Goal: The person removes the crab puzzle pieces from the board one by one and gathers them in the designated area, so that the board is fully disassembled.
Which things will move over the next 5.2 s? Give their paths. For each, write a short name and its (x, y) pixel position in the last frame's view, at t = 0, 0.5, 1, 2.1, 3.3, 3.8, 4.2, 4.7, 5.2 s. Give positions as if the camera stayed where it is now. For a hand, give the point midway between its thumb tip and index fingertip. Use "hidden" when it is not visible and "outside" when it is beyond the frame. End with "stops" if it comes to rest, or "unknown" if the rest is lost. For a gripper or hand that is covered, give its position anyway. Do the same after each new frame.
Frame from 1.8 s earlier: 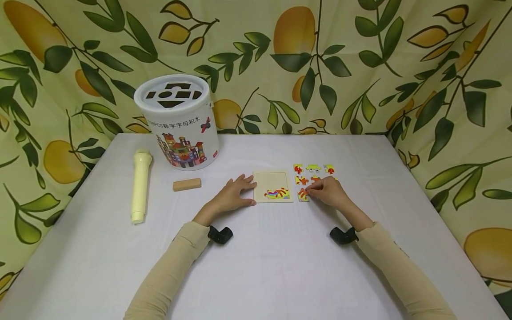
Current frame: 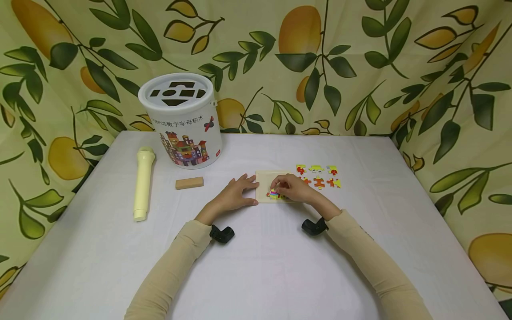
puzzle piece with rainbow stripes: (273, 194) (274, 193) (276, 193) (320, 196) (321, 197) hidden hidden hidden hidden
right hand: (277, 191) (278, 192) (281, 189) (325, 192) (327, 193) (297, 186) (288, 189) stops

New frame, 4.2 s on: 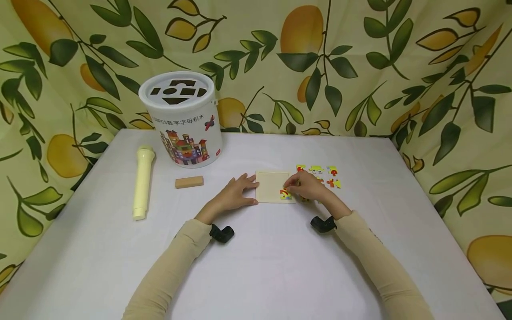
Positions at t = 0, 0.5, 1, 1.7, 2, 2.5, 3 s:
yellow corner puzzle piece with red stripes: (286, 194) (286, 192) (286, 192) (312, 187) (333, 190) (341, 197) (340, 197)
right hand: (289, 189) (290, 188) (291, 189) (318, 184) (338, 186) (346, 193) (348, 193)

